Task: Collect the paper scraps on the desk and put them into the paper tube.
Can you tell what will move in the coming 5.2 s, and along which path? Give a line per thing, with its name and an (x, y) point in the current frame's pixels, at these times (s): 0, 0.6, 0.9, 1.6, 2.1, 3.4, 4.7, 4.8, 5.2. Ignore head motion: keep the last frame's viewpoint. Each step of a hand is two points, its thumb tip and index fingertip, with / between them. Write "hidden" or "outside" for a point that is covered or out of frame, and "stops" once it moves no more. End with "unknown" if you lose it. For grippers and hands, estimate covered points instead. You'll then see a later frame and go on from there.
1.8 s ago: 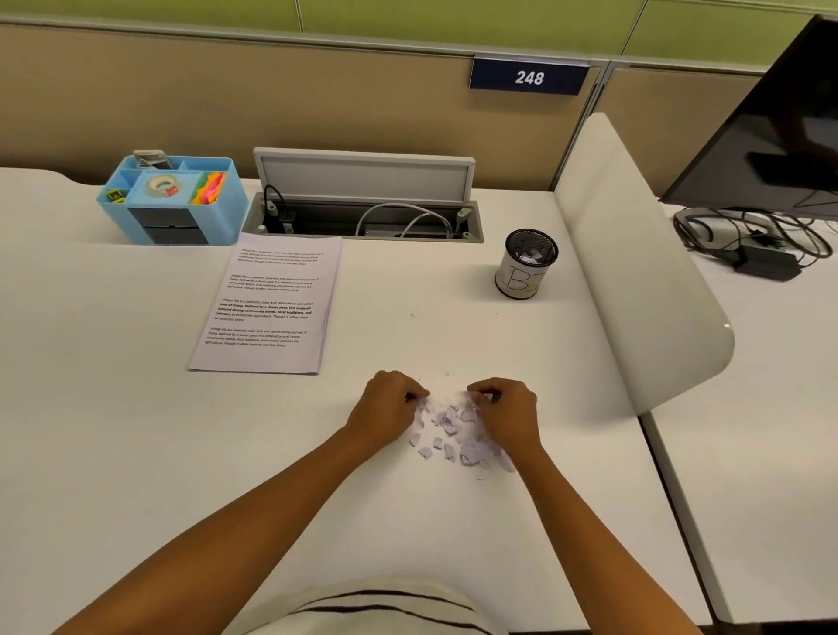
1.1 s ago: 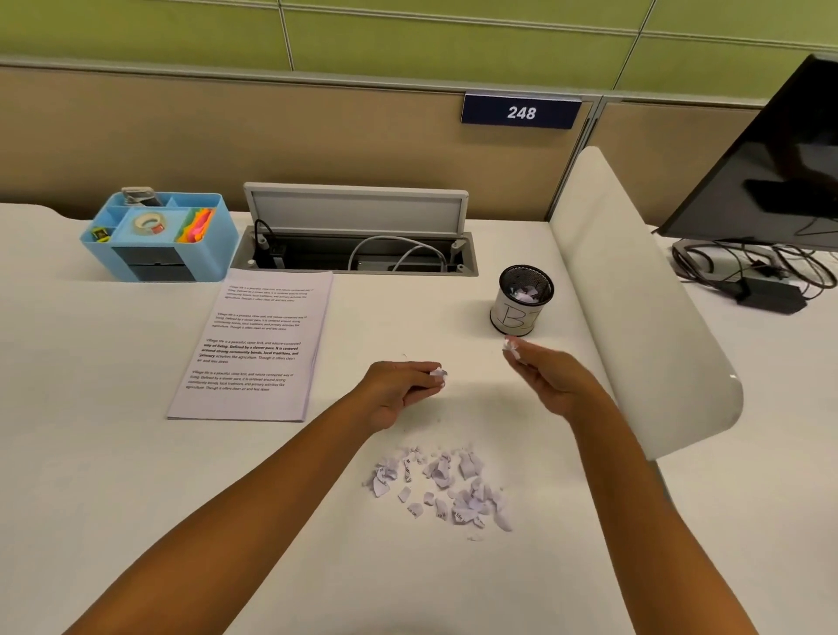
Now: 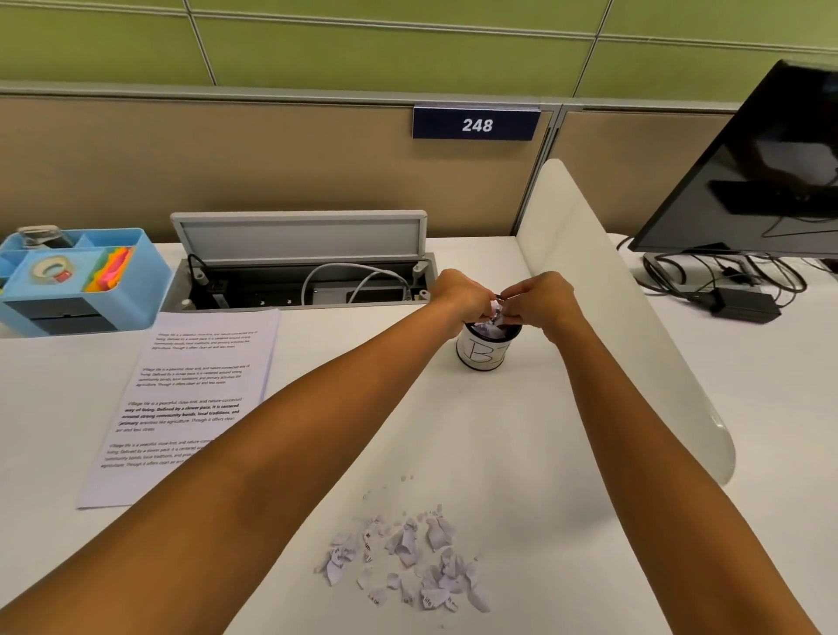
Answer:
torn white paper scraps: (495, 312) (491, 323) (491, 322) (415, 561) (415, 561) (415, 561) (401, 544) (391, 542) (390, 543)
left hand: (494, 314)/(489, 304) (485, 312)/(485, 298) (486, 318)/(485, 302) (461, 321)/(465, 319) (389, 441)/(397, 418) (369, 474)/(379, 444) (359, 507)/(366, 469) (361, 511)/(366, 469) (388, 545)/(384, 477)
right hand: (502, 310)/(502, 303) (502, 311)/(505, 294) (501, 316)/(502, 297) (498, 351)/(494, 345) (442, 432)/(459, 385) (414, 414)/(431, 374) (431, 539)/(461, 490) (416, 528)/(444, 482) (400, 535)/(395, 495)

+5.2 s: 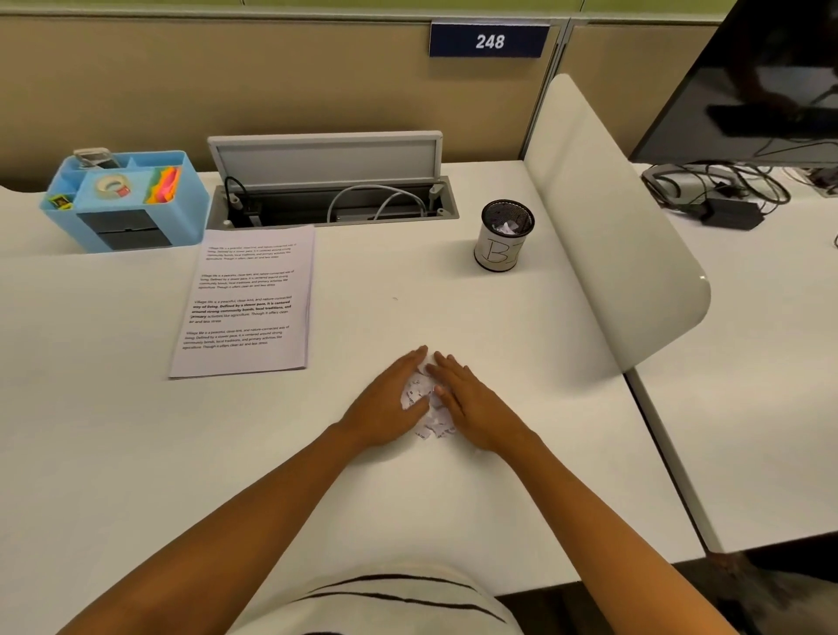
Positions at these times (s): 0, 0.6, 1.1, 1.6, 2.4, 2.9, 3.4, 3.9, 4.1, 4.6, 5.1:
torn white paper scraps: (428, 399) (439, 413) (439, 409) (438, 397) (506, 215) (506, 215) (438, 411) (438, 411) (438, 411) (437, 405) (419, 390)
left hand: (429, 394)/(421, 348) (427, 387)/(433, 379) (420, 385)/(426, 390) (419, 355)/(419, 347) (494, 220)/(491, 214) (495, 209)/(499, 205) (491, 209)/(490, 202) (473, 275)/(472, 267) (456, 314)/(451, 310) (412, 389)/(390, 342) (416, 392)/(398, 342)
right hand: (439, 386)/(431, 361) (450, 405)/(443, 392) (461, 395)/(452, 388) (469, 358)/(466, 350) (520, 215)/(520, 213) (529, 209)/(521, 215) (530, 208)/(526, 204) (501, 275)/(496, 266) (478, 324)/(471, 317) (448, 420)/(480, 374) (428, 386)/(454, 345)

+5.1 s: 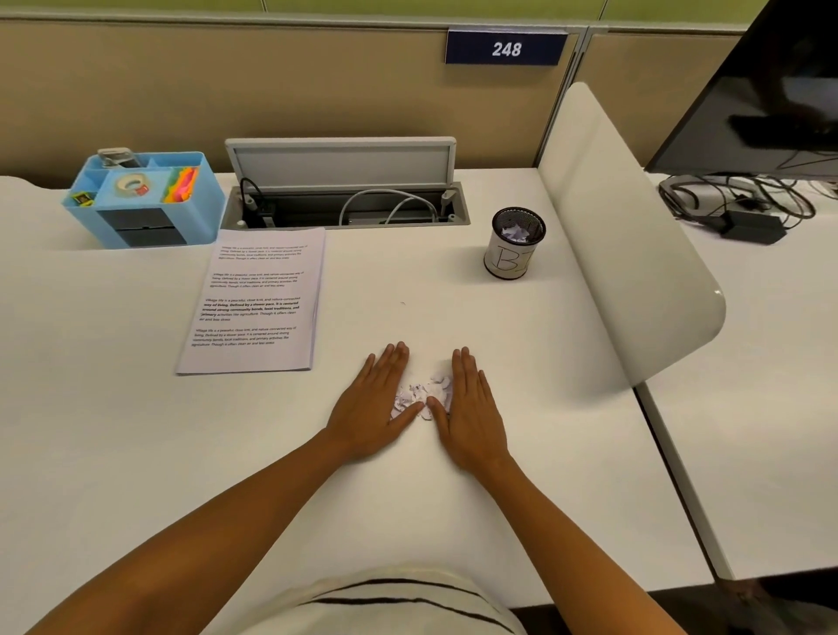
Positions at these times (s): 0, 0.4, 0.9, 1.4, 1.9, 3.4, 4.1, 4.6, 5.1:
torn white paper scraps: (423, 395) (424, 395) (432, 398) (427, 392) (408, 367) (430, 322) (448, 339) (485, 308) (531, 209)
left hand: (420, 398)/(403, 347) (421, 403)/(428, 370) (399, 398)/(421, 372) (394, 380)/(415, 378) (407, 356)/(406, 343) (435, 304)/(432, 292) (420, 297)/(426, 298) (405, 335)/(406, 310) (405, 335)/(406, 310)
right hand: (432, 393)/(460, 352) (445, 395)/(442, 368) (459, 397)/(450, 378) (470, 381)/(456, 378) (475, 344)/(471, 339) (481, 277)/(470, 276) (457, 318)/(440, 303) (488, 282)/(477, 270) (559, 178)/(515, 188)

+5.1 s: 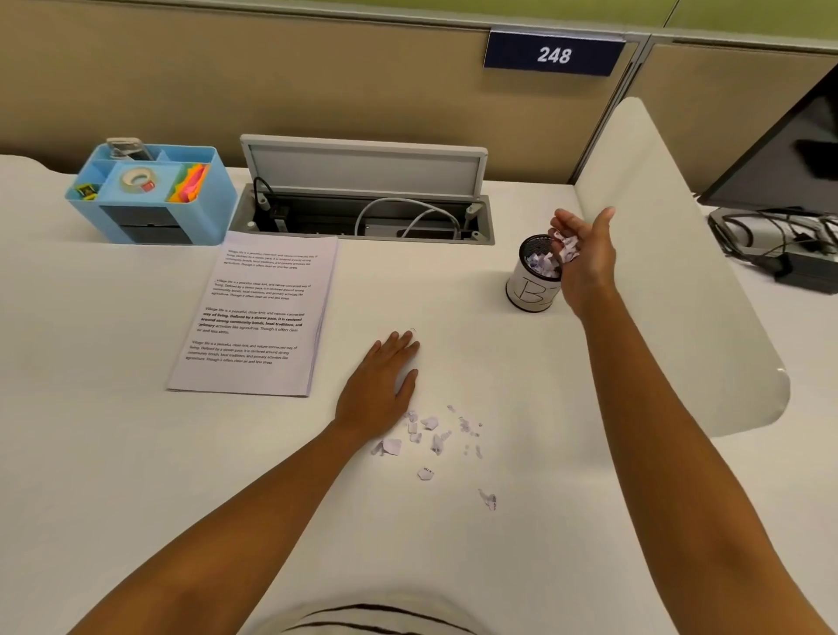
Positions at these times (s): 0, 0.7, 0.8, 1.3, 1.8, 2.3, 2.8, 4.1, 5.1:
torn white paper scraps: (566, 246) (423, 438) (423, 438) (423, 438) (418, 441) (386, 450) (419, 427) (427, 447) (536, 307)
left hand: (412, 368)/(415, 339) (407, 368)/(412, 341) (405, 368)/(411, 342) (391, 388)/(402, 369) (371, 389)/(380, 369) (360, 383)/(377, 369) (365, 385)/(382, 373) (379, 394)/(390, 375) (386, 394)/(392, 363)
right hand: (602, 212)/(549, 217) (643, 229)/(565, 226) (643, 240)/(561, 232) (450, 401)/(434, 396) (439, 465)/(497, 426) (363, 441)/(410, 378) (443, 382)/(427, 366) (433, 433)/(424, 421) (533, 286)/(534, 289)

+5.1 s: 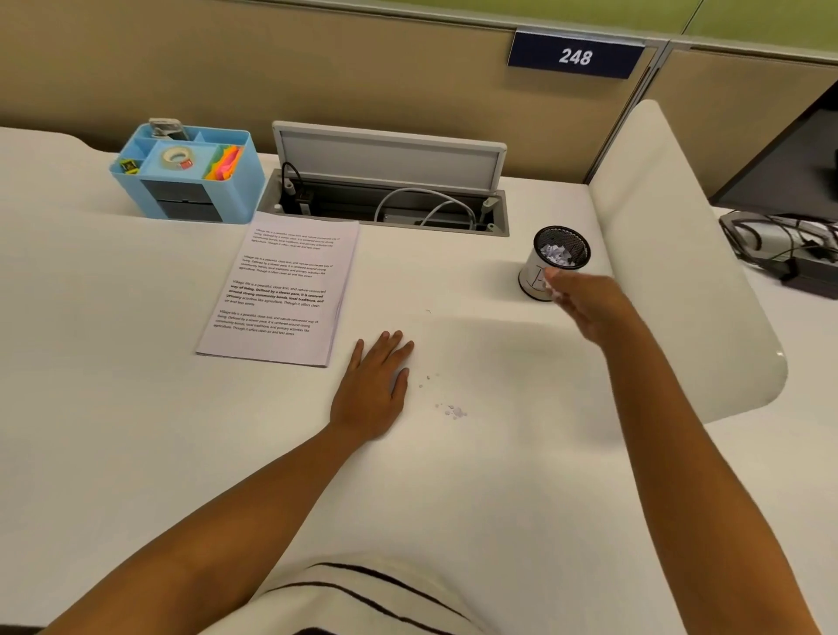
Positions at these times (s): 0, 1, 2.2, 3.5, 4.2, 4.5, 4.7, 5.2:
torn white paper scraps: (551, 280) (567, 245) (428, 420) (428, 420) (399, 402) (394, 401) (395, 411) (411, 423)
left hand: (401, 368)/(407, 340) (402, 368)/(408, 340) (395, 366)/(399, 336) (378, 356)/(391, 342) stops
right hand: (547, 271)/(548, 274) (572, 246)/(577, 237) (437, 427)/(478, 391) (447, 430)/(449, 390) (431, 384)/(418, 357) (403, 399)/(401, 380) (410, 411)/(399, 390) (430, 412)/(419, 414)

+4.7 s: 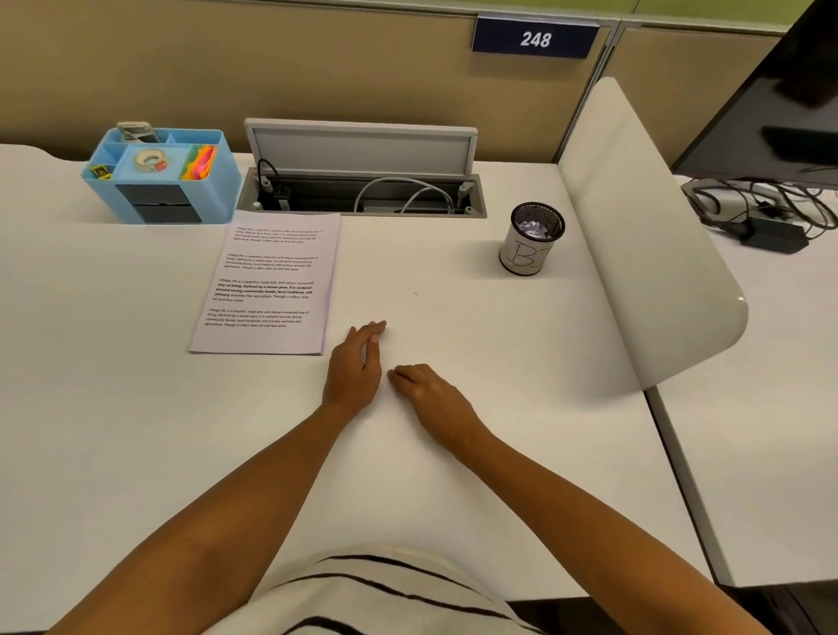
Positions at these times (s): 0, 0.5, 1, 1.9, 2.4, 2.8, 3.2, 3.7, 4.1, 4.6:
torn white paper scraps: (395, 380) (411, 391) (447, 364) (545, 210) (539, 220) (534, 227) stops
left hand: (370, 339)/(383, 326) (372, 341)/(384, 327) (381, 346)/(391, 330) (385, 345)/(395, 323) (384, 346)/(395, 324) (384, 344)/(395, 323) (383, 346)/(394, 323) (363, 329)/(382, 321) (352, 324)/(381, 323) (350, 322)/(380, 324)
right hand: (407, 388)/(394, 370) (427, 387)/(415, 391) (447, 367)/(442, 366) (551, 205)/(548, 205) (542, 212)/(548, 202) (556, 203)/(561, 199) (511, 236)/(506, 235) (434, 380)/(422, 378) (425, 388)/(421, 390) (441, 394)/(423, 392)

